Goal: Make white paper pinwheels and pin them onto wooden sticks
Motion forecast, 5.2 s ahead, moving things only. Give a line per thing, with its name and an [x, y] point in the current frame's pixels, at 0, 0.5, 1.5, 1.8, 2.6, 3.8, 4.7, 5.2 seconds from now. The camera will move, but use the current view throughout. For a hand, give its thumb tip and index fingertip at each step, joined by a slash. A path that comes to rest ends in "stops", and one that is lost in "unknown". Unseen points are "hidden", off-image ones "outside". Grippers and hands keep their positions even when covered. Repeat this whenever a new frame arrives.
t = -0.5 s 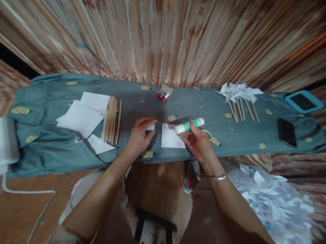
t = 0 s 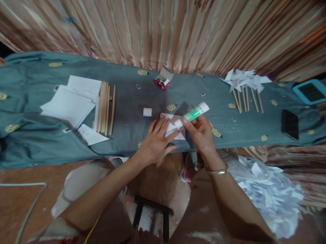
green and white glue stick: [193, 115] [185, 115] [180, 116] [178, 116] [178, 122] [182, 117] [179, 116] [177, 117]
right hand: [184, 119]/[188, 118] [176, 122]/[182, 119] [171, 123]/[177, 118] [171, 124]/[175, 119] [172, 129]/[176, 122] [175, 125]/[179, 120] [171, 124]/[176, 118] [171, 125]/[175, 119]

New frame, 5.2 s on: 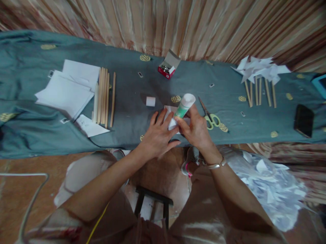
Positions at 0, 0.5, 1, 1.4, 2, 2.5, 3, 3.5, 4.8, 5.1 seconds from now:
green and white glue stick: [182, 109] [183, 111] [185, 112] [187, 112] [187, 109] [184, 106] [197, 105] [203, 102] [183, 102] [183, 103]
white glue stick cap: [151, 101] [151, 101] [151, 101] [151, 101] [151, 101] [151, 101] [151, 101] [151, 101] [159, 106] [159, 106]
left hand: [178, 142]/[178, 129] [178, 142]/[178, 128] [178, 142]/[179, 128] [178, 142]/[180, 127] [178, 142]/[180, 127] [178, 142]/[180, 127] [178, 141]/[181, 127] [159, 118]/[163, 103] [161, 112]/[161, 102] [160, 112]/[161, 103]
right hand: [175, 117]/[180, 111] [175, 120]/[180, 114] [177, 121]/[182, 115] [179, 120]/[183, 114] [179, 118]/[184, 112] [177, 116]/[181, 109] [185, 113]/[189, 108] [208, 95]/[199, 100] [184, 100]/[185, 103] [183, 100]/[183, 103]

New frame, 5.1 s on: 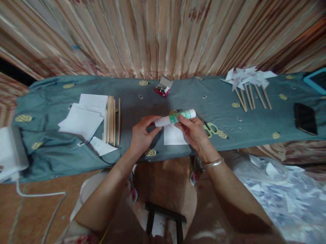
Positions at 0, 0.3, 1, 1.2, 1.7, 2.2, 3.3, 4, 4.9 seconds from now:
green and white glue stick: [179, 117] [177, 118] [155, 116] stops
white glue stick cap: [159, 122] [160, 123] [141, 121] stops
left hand: [161, 127]/[161, 119] [160, 128]/[161, 120] [146, 123]/[145, 117] [154, 128]/[152, 117] [178, 144]/[177, 143] [177, 152]/[177, 152] stops
right hand: [178, 116]/[179, 118] [173, 118]/[175, 120] [184, 124]/[183, 121] [192, 131]/[186, 128] [192, 141]/[181, 133] [184, 148]/[183, 147] [181, 144]/[180, 145] [181, 144]/[181, 144] [182, 148]/[175, 143]

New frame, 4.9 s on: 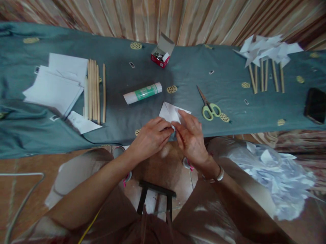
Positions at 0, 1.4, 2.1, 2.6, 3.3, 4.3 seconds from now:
white paper pinwheel square: [172, 120] [162, 117] [169, 122] stops
left hand: [171, 134]/[172, 134] [167, 134]/[167, 129] [167, 137]/[167, 136] [167, 138]/[170, 133] [167, 137]/[169, 136] [167, 138]/[168, 136]
right hand: [177, 130]/[170, 124] [179, 130]/[172, 123] [177, 132]/[174, 132] [173, 127]/[171, 128] [172, 127]/[172, 127] [175, 130]/[165, 126]

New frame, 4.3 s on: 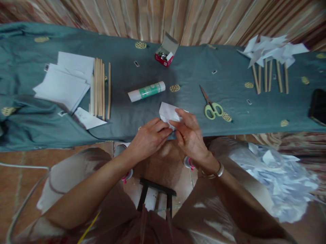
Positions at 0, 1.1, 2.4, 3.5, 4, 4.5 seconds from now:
right hand: [178, 128]/[168, 123] [183, 128]/[174, 120] [172, 125]/[170, 126] [170, 123]/[170, 125] [173, 124]/[167, 124] [171, 130]/[163, 126]

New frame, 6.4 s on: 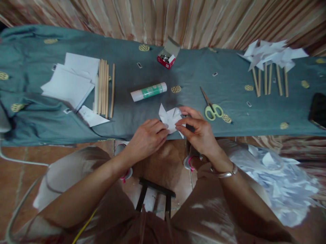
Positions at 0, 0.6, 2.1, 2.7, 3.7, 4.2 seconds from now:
left hand: [167, 135]/[168, 134] [170, 136]/[175, 134] stops
right hand: [177, 127]/[175, 128] [173, 124]/[172, 122] [175, 129]/[173, 127] [175, 129]/[173, 127] [176, 129]/[169, 122] [174, 131]/[166, 124]

